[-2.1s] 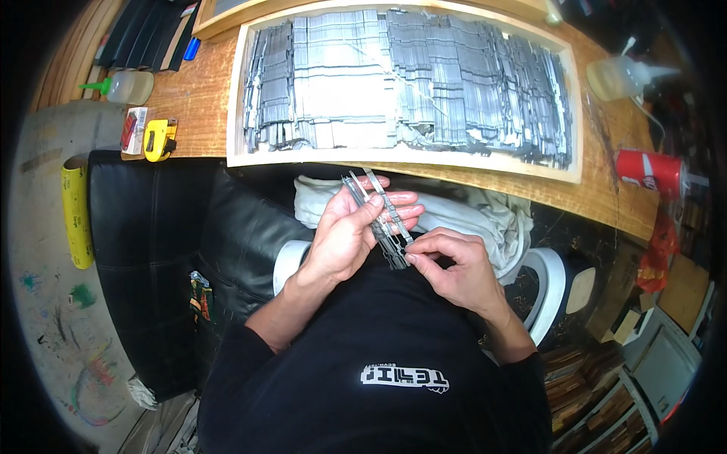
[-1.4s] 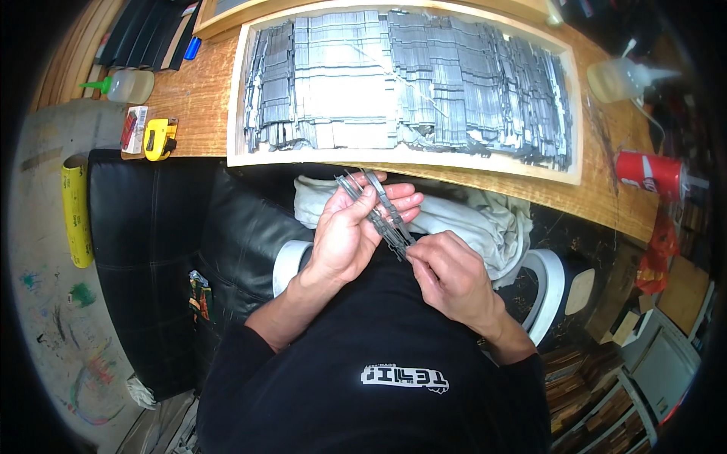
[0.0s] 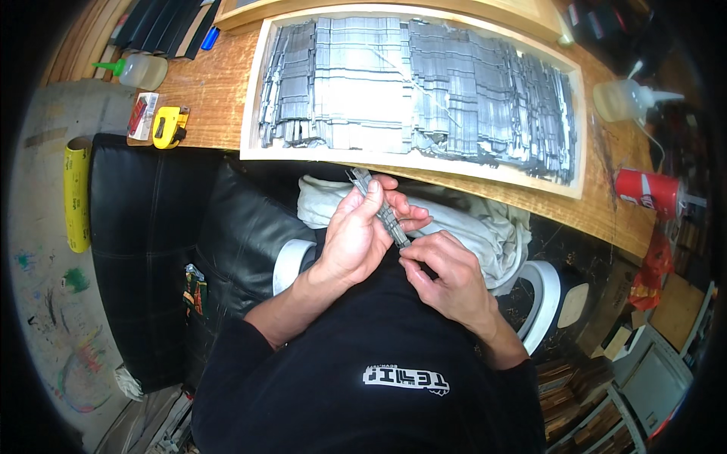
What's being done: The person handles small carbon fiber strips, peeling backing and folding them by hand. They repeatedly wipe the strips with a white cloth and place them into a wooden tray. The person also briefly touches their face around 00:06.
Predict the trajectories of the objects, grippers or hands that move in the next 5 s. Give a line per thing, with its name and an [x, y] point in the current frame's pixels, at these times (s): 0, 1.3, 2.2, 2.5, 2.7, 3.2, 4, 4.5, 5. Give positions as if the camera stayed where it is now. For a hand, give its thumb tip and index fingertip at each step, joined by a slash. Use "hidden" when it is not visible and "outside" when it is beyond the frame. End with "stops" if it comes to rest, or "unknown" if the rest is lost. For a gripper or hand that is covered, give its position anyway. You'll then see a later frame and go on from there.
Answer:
bundle of gray carbon fiber strips: [382, 209] [383, 219] [383, 219] [390, 221] [388, 220] [384, 219] [398, 228] [435, 236] [431, 216]
left hand: [370, 179]/[393, 184] [370, 192]/[393, 185] [368, 186]/[388, 181] [370, 188]/[384, 184] [368, 189]/[378, 178] [374, 193]/[389, 174] [396, 203]/[407, 185] [447, 218]/[451, 215] [436, 219]/[441, 213]
right hand: [409, 264]/[408, 254] [415, 265]/[415, 256] [414, 268]/[409, 257] [416, 267]/[415, 258] [410, 272]/[409, 263] [408, 279]/[404, 268] [408, 295]/[403, 278] [416, 293]/[420, 284] [443, 243]/[450, 239]

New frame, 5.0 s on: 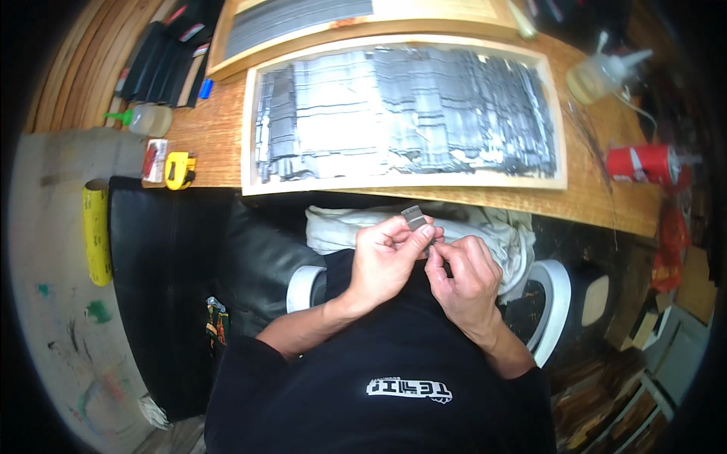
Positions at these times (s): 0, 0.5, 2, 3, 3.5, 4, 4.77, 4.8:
bundle of gray carbon fiber strips: [421, 229] [408, 232] [429, 245] [414, 243] [369, 241] stops
left hand: [428, 231]/[432, 225] [410, 220]/[414, 220] [437, 227]/[444, 227] [423, 235]/[430, 233] [375, 225]/[376, 231] [370, 223]/[379, 224] stops
right hand: [436, 253]/[441, 249] [431, 263]/[441, 257] [418, 302]/[416, 293] [439, 282]/[441, 268] [276, 170]/[287, 158] [276, 162]/[275, 143] [298, 135]/[294, 122] [302, 132]/[298, 120]

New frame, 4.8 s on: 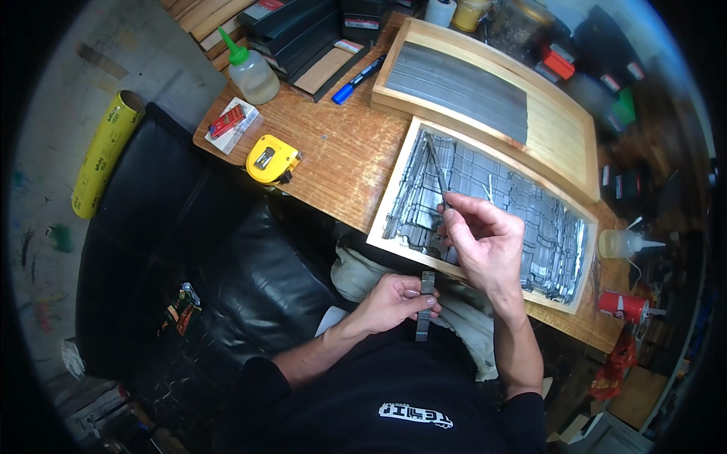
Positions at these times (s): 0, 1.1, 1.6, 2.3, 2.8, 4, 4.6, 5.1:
bundle of gray carbon fiber strips: [425, 308] [424, 307] [418, 319] [396, 297] [387, 296] [450, 323] [408, 312] [407, 306]
thin gray carbon fiber strip: [437, 171] [453, 175] [494, 192] [402, 288] hidden hidden hidden hidden
left hand: [434, 298]/[439, 296] [433, 298]/[438, 296] [423, 312]/[432, 303] [387, 282]/[395, 266] [381, 290]/[391, 275] [459, 321]/[466, 313] [412, 303]/[419, 297] [409, 297]/[416, 292]
right hand: [447, 213]/[444, 198] [471, 206]/[473, 195] [509, 220]/[511, 206] [439, 343]/[434, 334] [423, 352]/[411, 337] [434, 374]/[432, 364] [412, 231]/[426, 208] [409, 223]/[421, 206]

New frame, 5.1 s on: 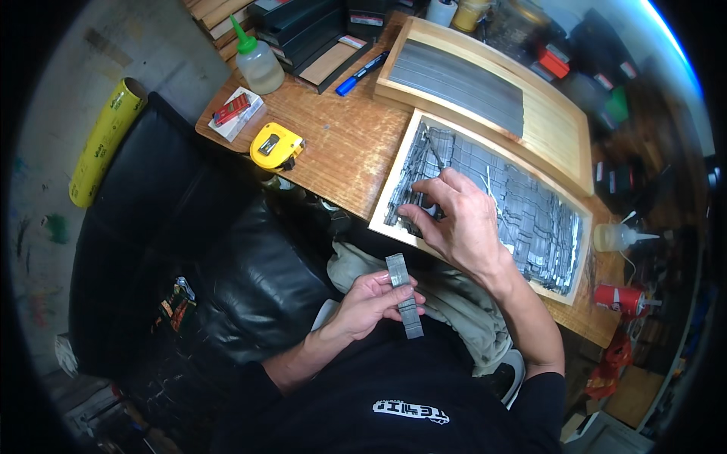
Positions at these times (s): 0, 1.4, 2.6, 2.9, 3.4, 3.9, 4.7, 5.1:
bundle of gray carbon fiber strips: [406, 296] [405, 296] [426, 302] [422, 302] [416, 304] [463, 326] [472, 333] [471, 337]
thin gray carbon fiber strip: hidden [446, 160] [434, 297] [432, 300] hidden hidden hidden hidden
left hand: [408, 287]/[415, 283] [407, 288]/[416, 281] [425, 295]/[432, 286] [419, 290]/[429, 283] [422, 305]/[425, 287] [474, 321]/[476, 316] [481, 327]/[485, 320] [483, 329]/[482, 329]
right hand: [409, 210]/[421, 194] [460, 184]/[457, 177] [454, 350]/[451, 340] [452, 345]/[452, 336] [435, 353]/[430, 342] [434, 371]/[438, 359] [569, 355]/[553, 328] [569, 345]/[552, 322]

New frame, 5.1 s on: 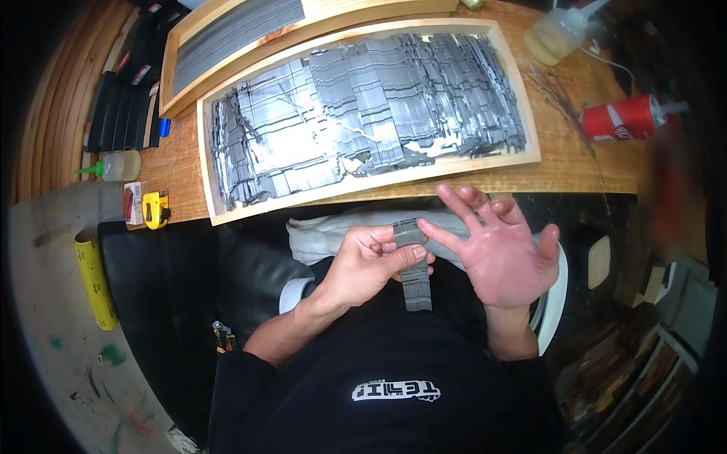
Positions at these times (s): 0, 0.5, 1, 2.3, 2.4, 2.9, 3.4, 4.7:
bundle of gray carbon fiber strips: [413, 266] [418, 268] [421, 272] [437, 252] [434, 241] [442, 242] [443, 250] [420, 223]
white cloth: [437, 224] [437, 224] [437, 224] [437, 224] [476, 243] [481, 240] [465, 242] [460, 237]
left hand: [422, 250]/[428, 248] [428, 255]/[435, 248] [430, 257]/[438, 252] [450, 255]/[454, 245] [443, 239]/[445, 232] [451, 238]/[451, 235] [453, 248]/[452, 245] [430, 215]/[430, 208]
right hand: [560, 231]/[499, 209] [558, 225]/[495, 211] [552, 222]/[489, 218] [506, 217]/[517, 207] [494, 208]/[515, 200] [482, 240]/[476, 224] [445, 219]/[448, 208] [475, 189]/[463, 186]

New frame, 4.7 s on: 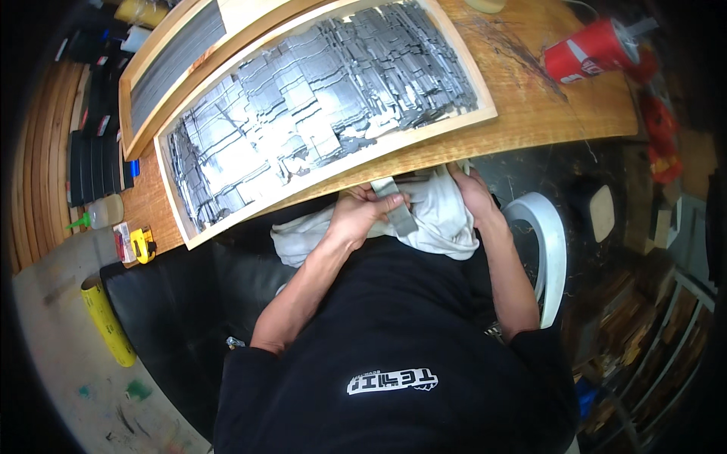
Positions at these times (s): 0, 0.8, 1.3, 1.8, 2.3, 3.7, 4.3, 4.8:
bundle of gray carbon fiber strips: [394, 207] [392, 201] [391, 204] [389, 205] [373, 201] [368, 203] [364, 206] [357, 205]
white cloth: [434, 215] [420, 233] [421, 234] [418, 235] [412, 230] [404, 230] [407, 229] [402, 226]
left hand: [403, 196]/[402, 189] [390, 181]/[403, 190] [389, 187]/[401, 198] [386, 187]/[398, 194] [382, 190]/[397, 198] [378, 198]/[392, 193] [368, 195]/[380, 193] [358, 193]/[370, 193]
right hand: [448, 160]/[436, 159] [411, 213]/[415, 201] [412, 223]/[414, 213] [410, 215]/[413, 211] [414, 208]/[415, 187] [391, 209]/[398, 190] [405, 216]/[401, 204] [397, 213]/[404, 209]

